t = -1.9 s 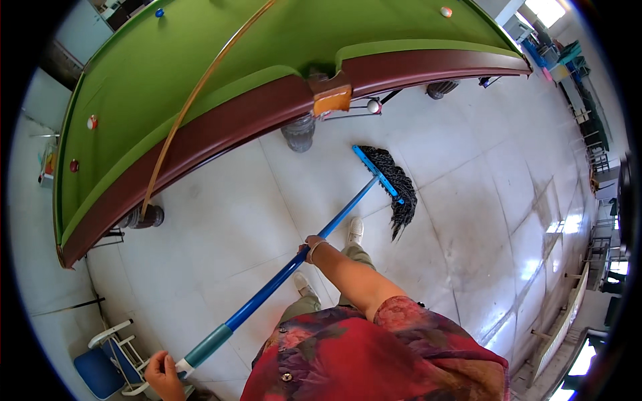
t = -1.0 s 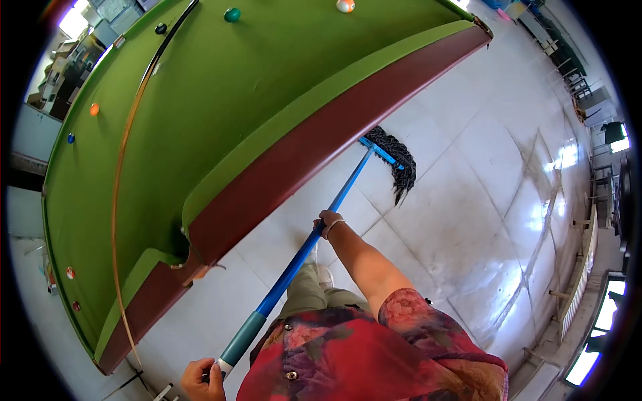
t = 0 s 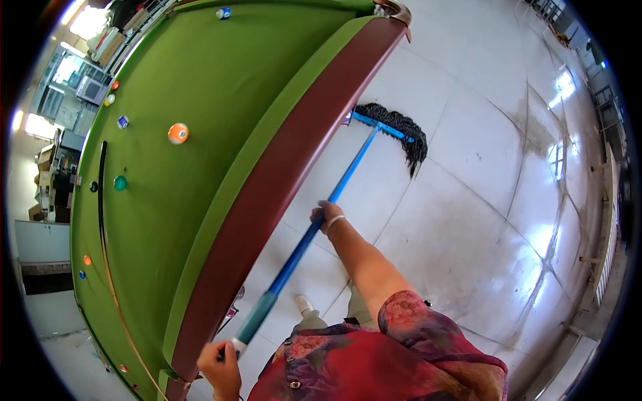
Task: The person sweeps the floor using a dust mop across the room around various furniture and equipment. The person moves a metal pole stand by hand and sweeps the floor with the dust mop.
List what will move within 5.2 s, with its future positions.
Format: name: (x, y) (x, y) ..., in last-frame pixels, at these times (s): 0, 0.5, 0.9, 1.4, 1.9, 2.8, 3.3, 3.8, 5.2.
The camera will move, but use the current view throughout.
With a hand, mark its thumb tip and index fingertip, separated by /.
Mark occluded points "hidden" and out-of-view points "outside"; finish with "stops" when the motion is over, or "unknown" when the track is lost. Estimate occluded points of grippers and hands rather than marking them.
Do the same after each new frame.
blue-handled dust mop: (338, 190) (381, 170) (375, 231) (299, 334) (293, 378) (276, 388) outside outside outside
left hand: (226, 345)/(226, 345) (320, 245)/(317, 242) (283, 349)/(275, 337) outside/(193, 398) outside outside outside outside outside
right hand: (318, 202)/(321, 203) (386, 151)/(388, 152) (361, 233)/(360, 236) (277, 323)/(278, 323) (282, 359)/(279, 354) (267, 368)/(266, 369) (224, 396)/(224, 397) (269, 394)/(268, 394) outside

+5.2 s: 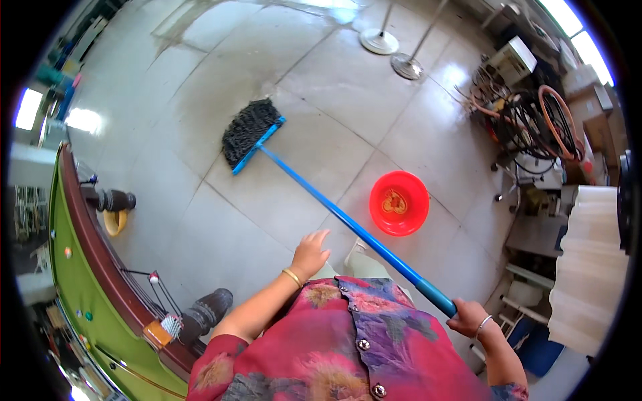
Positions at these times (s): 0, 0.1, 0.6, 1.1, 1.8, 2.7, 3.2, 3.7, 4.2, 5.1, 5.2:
blue-handled dust mop: (336, 212) (353, 219) (370, 206) (396, 172) (512, 249) (484, 281) (487, 230) (463, 209) (486, 202) (507, 198) (506, 181)
left hand: (328, 251)/(328, 239) (342, 239)/(346, 219) (345, 211)/(346, 208) (399, 222)/(397, 215) (495, 285)/(496, 283) (476, 315)/(478, 314) (472, 266)/(472, 263) (421, 199)/(420, 195) (485, 245)/(485, 241) (494, 229)/(494, 228) (493, 211)/(493, 209)
right hand: (451, 324)/(456, 313) (452, 323)/(455, 308) (479, 303)/(478, 285) (520, 330)/(518, 330) outside unknown

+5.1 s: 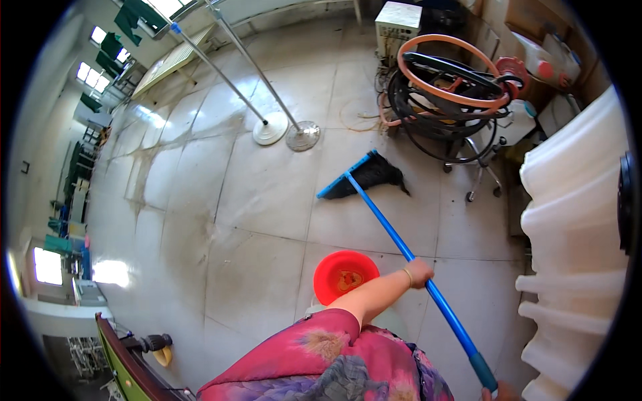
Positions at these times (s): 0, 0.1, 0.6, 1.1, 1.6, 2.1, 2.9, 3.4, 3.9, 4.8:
blue-handled dust mop: (405, 251) (390, 234) (283, 210) (217, 232) (229, 196) (229, 125) (151, 125) (159, 122) (170, 116) (163, 124)
metal pole stand with gray base and gray collar: (302, 135) (302, 135) (302, 135) (302, 135) (302, 135) (302, 135) (267, 102) (271, 95) (298, 69) (344, 75)
left hand: (421, 283)/(422, 281) (411, 262)/(411, 260) (319, 231)/(320, 229) (232, 242)/(232, 241) (238, 212)/(238, 212) (271, 137)/(267, 131) (137, 122)/(136, 124) (140, 122)/(139, 124) (151, 116)/(151, 118) (144, 123)/(145, 125)
right hand: (487, 389)/(500, 381) (493, 358)/(507, 349) (409, 278)/(419, 264) (270, 230)/(275, 217) (307, 164)/(312, 147) (282, 83)/(280, 83) (221, 33)/(228, 28) (260, 7)/(263, 8) outside outside

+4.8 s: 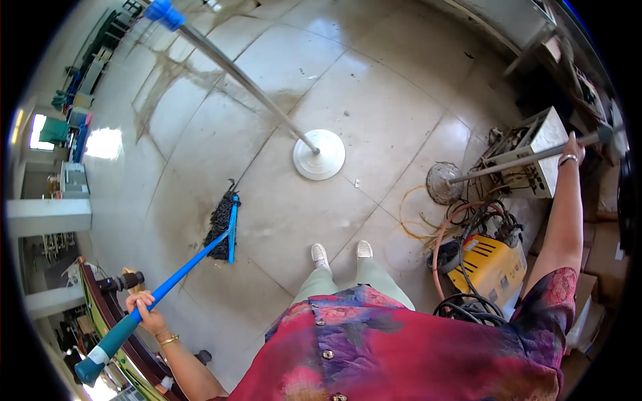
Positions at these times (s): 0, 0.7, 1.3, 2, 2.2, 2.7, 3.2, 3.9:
blue-handled dust mop: (164, 288) (139, 286) (123, 304) (144, 250) (144, 243) (150, 230) (159, 218) (168, 238)
metal pole stand with white base and blue collar: (319, 154) (311, 154) (307, 160) (314, 148) (330, 141) (401, 124) (420, 121) (413, 118)
left hand: (139, 299)/(141, 299) (126, 293)/(126, 294) (128, 285)/(126, 286) (114, 266)/(117, 266) (111, 257)/(115, 257) (113, 240)/(117, 240) (118, 222)/(124, 224) (134, 256)/(139, 255)
right hand: (567, 130)/(570, 137) (225, 58)/(238, 38) (228, 59)/(233, 59) outside/(340, 4) outside (472, 8)/(476, 14) (511, 20)/(512, 25) (528, 31)/(529, 35)

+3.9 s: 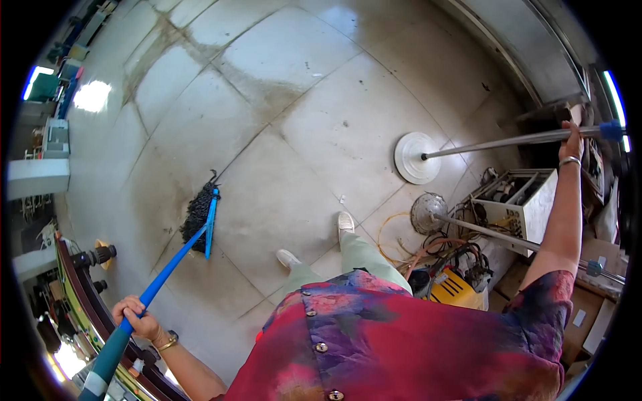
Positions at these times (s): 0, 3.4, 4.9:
blue-handled dust mop: (154, 287) (372, 341) (363, 107)
left hand: (125, 308)/(129, 306) (371, 373)/(372, 371) (378, 146)/(379, 145)

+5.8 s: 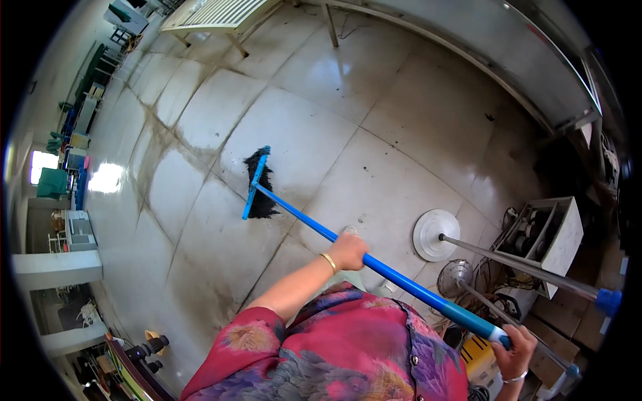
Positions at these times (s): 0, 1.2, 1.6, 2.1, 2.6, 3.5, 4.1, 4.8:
blue-handled dust mop: (329, 235) (462, 298) (478, 267) (450, 218) (397, 170) (375, 81) (335, 27) outside
left hand: (362, 258)/(359, 258) (453, 337)/(452, 336) (470, 304)/(469, 303) (452, 253)/(452, 252) (408, 209)/(409, 208) (392, 115)/(393, 116) (359, 52)/(361, 52) outside
right hand: (497, 346)/(508, 331) outside outside (495, 382)/(500, 379) (472, 349)/(480, 346) (494, 172)/(501, 169) (448, 35)/(453, 32) outside

